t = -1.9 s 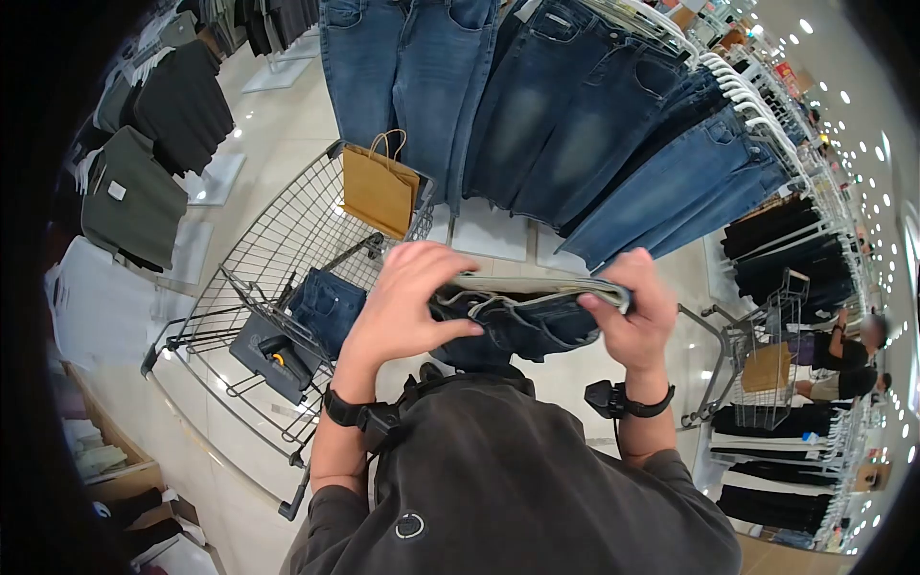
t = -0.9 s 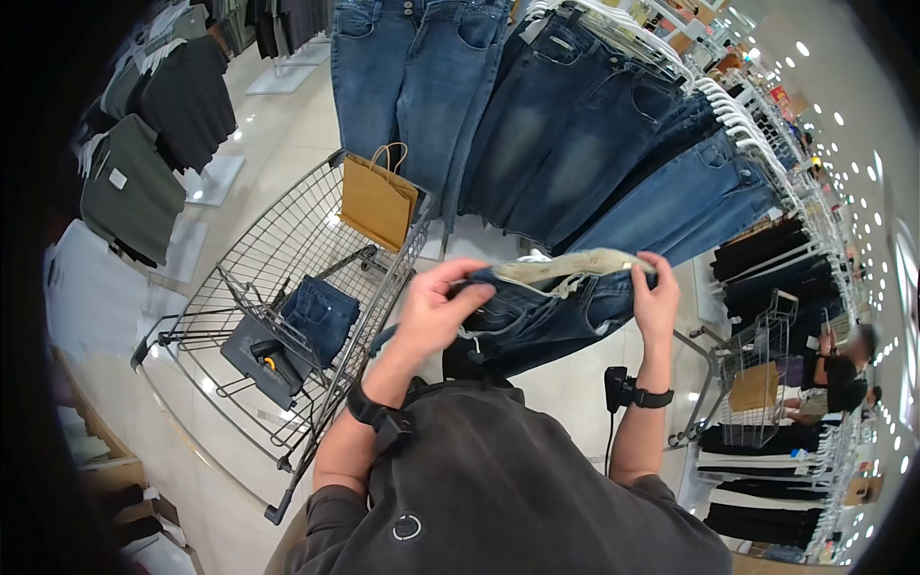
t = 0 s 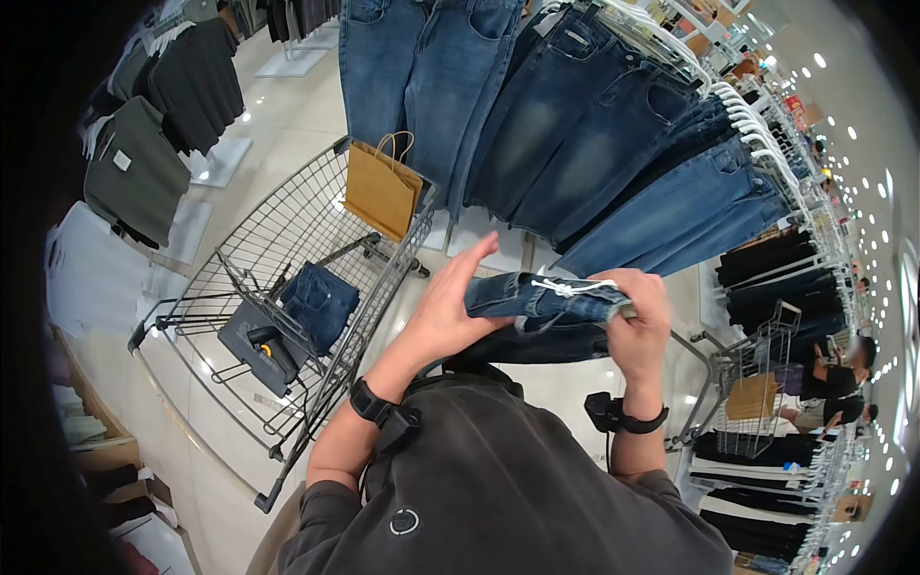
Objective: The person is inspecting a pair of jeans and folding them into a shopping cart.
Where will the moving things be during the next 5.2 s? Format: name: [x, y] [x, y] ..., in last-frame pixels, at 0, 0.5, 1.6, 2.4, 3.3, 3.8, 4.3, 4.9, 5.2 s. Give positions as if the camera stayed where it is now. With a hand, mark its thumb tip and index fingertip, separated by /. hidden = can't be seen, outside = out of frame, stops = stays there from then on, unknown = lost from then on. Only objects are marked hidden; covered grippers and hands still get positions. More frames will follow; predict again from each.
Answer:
blue jeans with pale inner waistband: [546, 316] [639, 275] [696, 249] [598, 269] [471, 295] [462, 277] [463, 294] [473, 311] [472, 309]
left hand: [500, 309]/[496, 238] [475, 288]/[473, 291] [405, 295]/[401, 284] [411, 304]/[412, 287] [494, 291]/[493, 276] [468, 276]/[478, 265] [450, 261]/[458, 262] [455, 257]/[466, 265] [457, 261]/[467, 267]
right hand: [606, 297]/[602, 282] [770, 232]/[780, 219] unknown

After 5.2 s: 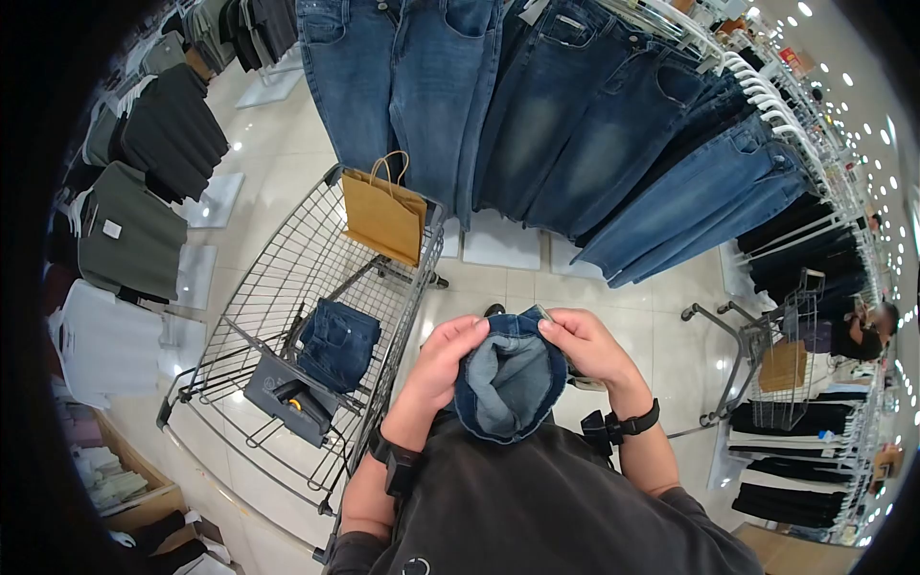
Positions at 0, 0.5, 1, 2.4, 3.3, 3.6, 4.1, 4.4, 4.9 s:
blue jeans with pale inner waistband: [509, 374] [509, 346] [505, 348] [547, 344] [515, 377] [532, 372] [553, 371] [560, 377] [563, 394]
left hand: [485, 326]/[497, 330] [501, 338]/[499, 319] [500, 339]/[491, 329] [486, 370]/[502, 357] [439, 427]/[461, 389] [464, 432]/[481, 403] [484, 422]/[497, 391] [480, 418]/[502, 400] [493, 431]/[504, 401]
right hand: [539, 322]/[549, 346] [545, 302]/[529, 316] [531, 311]/[524, 333] [628, 312]/[601, 317] [591, 320]/[567, 333] [604, 316]/[581, 334] [619, 316]/[597, 333] [619, 319]/[600, 335] [619, 339]/[604, 361]

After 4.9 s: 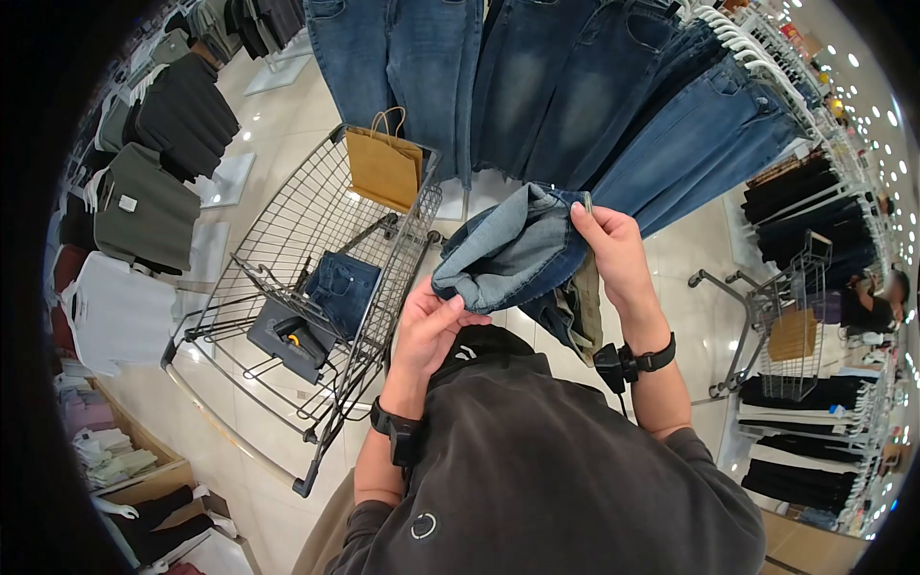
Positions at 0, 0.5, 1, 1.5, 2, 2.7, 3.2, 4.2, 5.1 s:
blue jeans with pale inner waistband: [523, 259] [491, 287] [505, 269] [525, 231] [603, 176] [540, 279] [455, 215] [480, 224] [512, 217]
left hand: [455, 296]/[468, 271] [497, 314]/[485, 272] [461, 295]/[458, 279] [374, 292]/[374, 267] [434, 311]/[442, 299] [520, 274]/[521, 224] [420, 160]/[419, 159] [359, 203]/[363, 204] [359, 196]/[346, 190]
right hand: [573, 202]/[564, 229] [508, 263]/[537, 281] [568, 201]/[548, 219] [629, 154]/[641, 192] [707, 73]/[730, 130] [502, 239]/[499, 214] [606, 264]/[601, 200] [531, 165]/[531, 164] [642, 175]/[653, 159]

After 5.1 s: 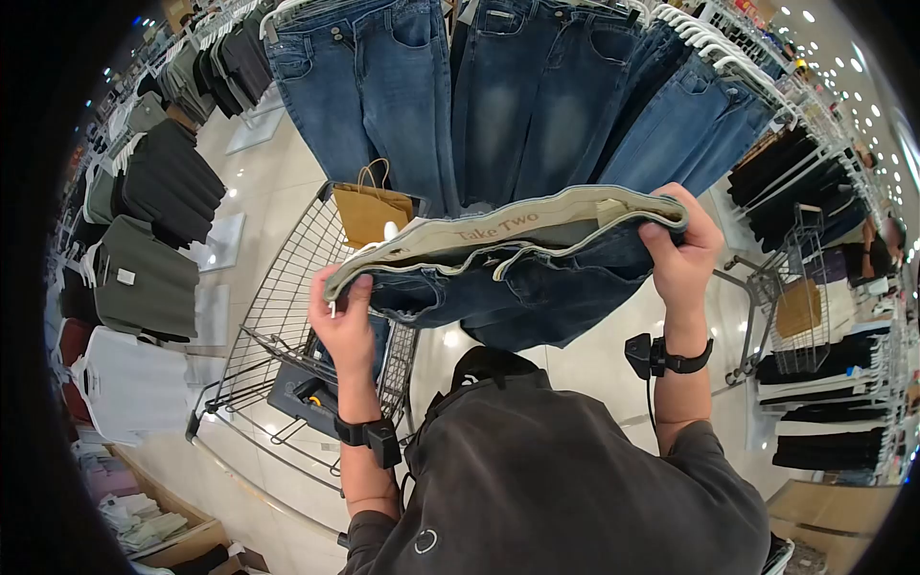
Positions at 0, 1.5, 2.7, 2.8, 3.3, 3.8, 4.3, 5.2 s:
blue jeans with pale inner waistband: [515, 280] [554, 331] [492, 306] [488, 307] [485, 305] [488, 310] [495, 309] [488, 254]
left hand: [365, 273]/[351, 268] [529, 312]/[500, 282] [458, 295]/[447, 271] [453, 290]/[442, 266] [440, 290]/[423, 267] [447, 297]/[432, 275] [439, 296]/[434, 272] [449, 263]/[455, 235]
right hand: [630, 222]/[639, 204] [511, 235]/[489, 148] [561, 260]/[537, 258] [563, 274]/[536, 262] [540, 326]/[543, 280] [545, 322]/[553, 300] [558, 307]/[542, 276] [545, 266]/[544, 239]

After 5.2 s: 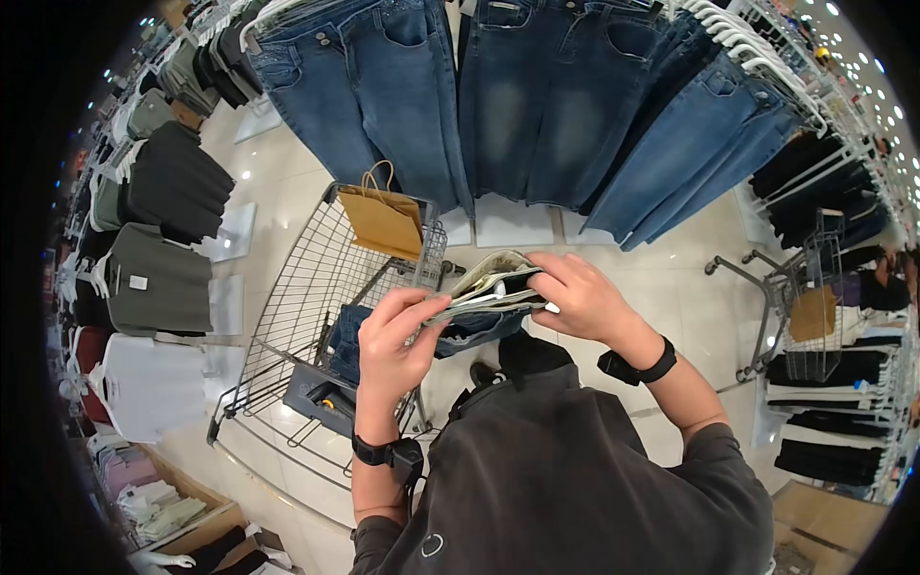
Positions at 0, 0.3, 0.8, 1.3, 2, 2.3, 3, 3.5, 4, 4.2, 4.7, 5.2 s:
blue jeans with pale inner waistband: [482, 309] [506, 279] [533, 263] [498, 269] [480, 292] [502, 295] [525, 295] [529, 258] [477, 297] [521, 239] [438, 210] [503, 226]
left hand: [441, 321]/[445, 299] [452, 293]/[455, 260] [528, 285]/[513, 237] [507, 265]/[479, 236] [435, 325]/[409, 280] [448, 337]/[412, 299] [511, 270]/[483, 225] [502, 198]/[409, 180] [518, 352]/[458, 86] [576, 236]/[522, 85] unknown
right hand: [543, 312]/[542, 289] [559, 282]/[557, 259] [562, 272]/[537, 244] [541, 262]/[538, 276] [507, 263]/[491, 270] [553, 271]/[574, 279] [587, 325]/[568, 318] [556, 285]/[558, 269] [544, 296]/[536, 293] [573, 264]/[574, 259] [504, 249]/[503, 249] [575, 281]/[572, 274]

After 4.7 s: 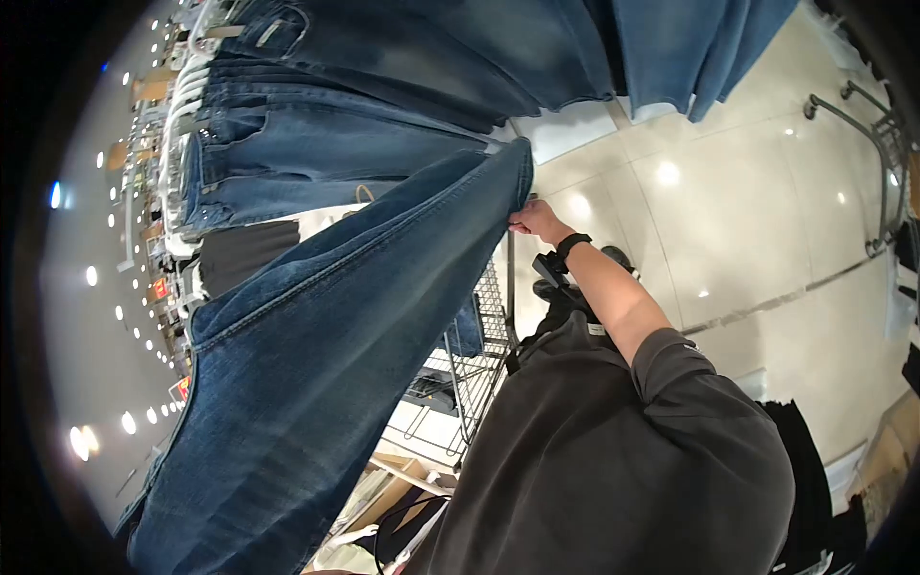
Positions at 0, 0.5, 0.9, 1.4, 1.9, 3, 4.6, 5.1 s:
blue jeans with pale inner waistband: [323, 352] [367, 351] [414, 355] [442, 365] [447, 380] [427, 410] [476, 421] hidden
left hand: [160, 527]/[153, 517] [153, 525]/[158, 524] [225, 534]/[190, 507] [289, 561]/[236, 526] outside/[264, 552] outside outside unknown
right hand: [508, 217]/[512, 214] [609, 222]/[602, 213] [668, 232]/[657, 229] [666, 290]/[657, 303] [686, 274]/[670, 274] [591, 271]/[563, 228] [620, 258]/[625, 259] unknown

